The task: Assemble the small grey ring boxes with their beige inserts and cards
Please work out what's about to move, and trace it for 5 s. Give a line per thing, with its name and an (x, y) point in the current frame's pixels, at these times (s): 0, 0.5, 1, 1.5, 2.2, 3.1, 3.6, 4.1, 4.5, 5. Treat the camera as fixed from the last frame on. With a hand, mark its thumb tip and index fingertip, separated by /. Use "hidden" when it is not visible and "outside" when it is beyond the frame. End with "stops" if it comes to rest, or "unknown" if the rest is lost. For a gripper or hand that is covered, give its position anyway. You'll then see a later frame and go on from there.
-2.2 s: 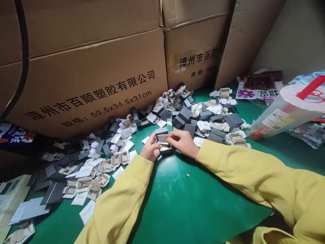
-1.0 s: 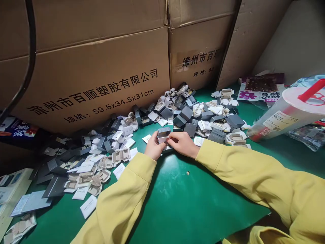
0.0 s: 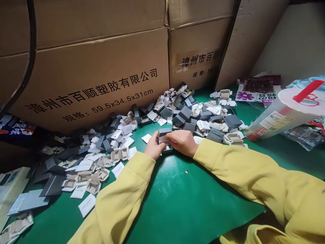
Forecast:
small grey ring box: (166, 139) (165, 138) (165, 138) (164, 136) (149, 138) (157, 138) stops
left hand: (167, 145)/(166, 133) (167, 145)/(167, 133) (169, 145)/(167, 132) (168, 142)/(165, 132) (152, 135)/(147, 129) (159, 140)/(158, 132) stops
right hand: (168, 138)/(167, 140) (165, 144)/(163, 139) (164, 144)/(166, 140) (166, 141)/(165, 139) (161, 125)/(161, 123) (172, 132)/(167, 132) (173, 134)/(170, 123) (169, 137)/(165, 131) (172, 136)/(166, 132) (169, 135)/(171, 132)

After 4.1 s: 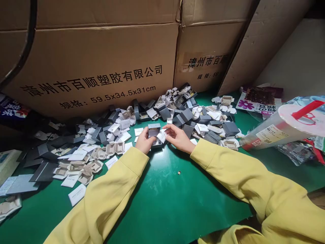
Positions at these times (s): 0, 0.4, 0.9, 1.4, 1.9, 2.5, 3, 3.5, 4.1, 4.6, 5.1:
small grey ring box: (154, 135) (154, 134) (155, 135) (160, 137) (160, 138) (161, 138) (163, 142) (162, 143) (147, 147) (125, 155) (136, 154)
left hand: (157, 138)/(156, 130) (155, 137)/(154, 128) (156, 138)/(156, 129) (161, 136)/(161, 131) (161, 135)/(160, 132) (160, 133)/(161, 133) (165, 139)/(162, 139) (163, 136)/(160, 138) (142, 142)/(142, 140) (123, 150)/(120, 154) unknown
right hand: (167, 137)/(163, 130) (170, 136)/(164, 132) (167, 134)/(169, 132) (165, 135)/(166, 135) (165, 135)/(167, 136) (164, 136)/(166, 133) (166, 137)/(164, 135) (164, 138)/(161, 131) (163, 141)/(160, 131) (161, 143)/(157, 133) (160, 147)/(155, 142)

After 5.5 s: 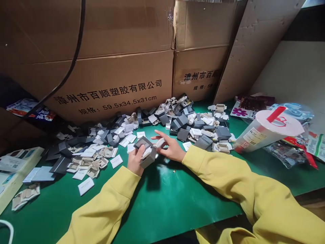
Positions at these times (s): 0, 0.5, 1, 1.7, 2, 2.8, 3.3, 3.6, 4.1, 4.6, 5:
small grey ring box: (145, 152) (149, 140) (145, 140) (147, 142) (148, 141) (152, 145) (153, 144) stops
beige box insert: (160, 143) (160, 135) (157, 138) (159, 139) (161, 139) (161, 132) (161, 132) (158, 135) (157, 138) stops
left hand: (145, 145)/(148, 144) (147, 136)/(149, 138) (143, 134)/(146, 136) (145, 135)/(144, 135) (149, 137)/(144, 129) (155, 144)/(154, 137) (155, 149)/(155, 136) (156, 149)/(155, 133) (157, 146)/(155, 133) stops
right hand: (156, 150)/(155, 133) (159, 142)/(161, 132) (162, 140)/(156, 133) (162, 141)/(157, 132) (161, 144)/(158, 137) (162, 138)/(162, 127) (161, 138)/(161, 129) (159, 143)/(158, 129) (158, 145)/(158, 134) (158, 146)/(158, 138) (159, 148)/(159, 144)

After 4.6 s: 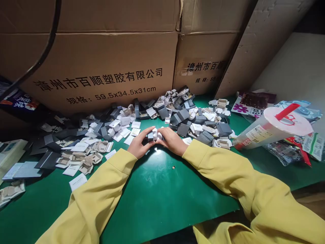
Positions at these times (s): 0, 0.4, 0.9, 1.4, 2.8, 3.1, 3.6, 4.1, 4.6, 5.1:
right hand: (156, 142)/(156, 133) (157, 144)/(157, 139) (158, 141)/(156, 138) (159, 141)/(157, 139) (162, 138)/(157, 135) (158, 144)/(155, 132) (159, 142)/(155, 137) (158, 144)/(155, 139) stops

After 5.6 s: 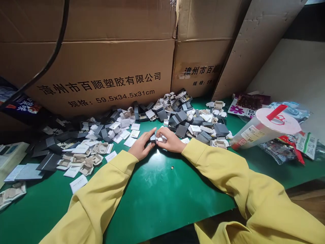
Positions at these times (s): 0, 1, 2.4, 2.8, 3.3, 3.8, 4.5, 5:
left hand: (154, 144)/(155, 129) (152, 141)/(152, 126) (153, 141)/(153, 125) (154, 143)/(155, 127) (154, 142)/(155, 129) (152, 139)/(151, 127) stops
right hand: (158, 142)/(158, 139) (158, 141)/(155, 133) (156, 143)/(155, 140) (158, 140)/(158, 137) (157, 140)/(157, 135) (155, 141)/(154, 132) (155, 143)/(153, 132) (155, 143)/(152, 136)

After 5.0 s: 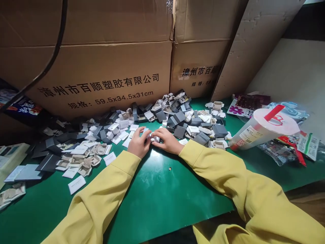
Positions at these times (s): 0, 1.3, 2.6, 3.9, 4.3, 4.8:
right hand: (153, 144)/(151, 137) (154, 144)/(153, 141) (153, 143)/(152, 139) (154, 144)/(152, 143) stops

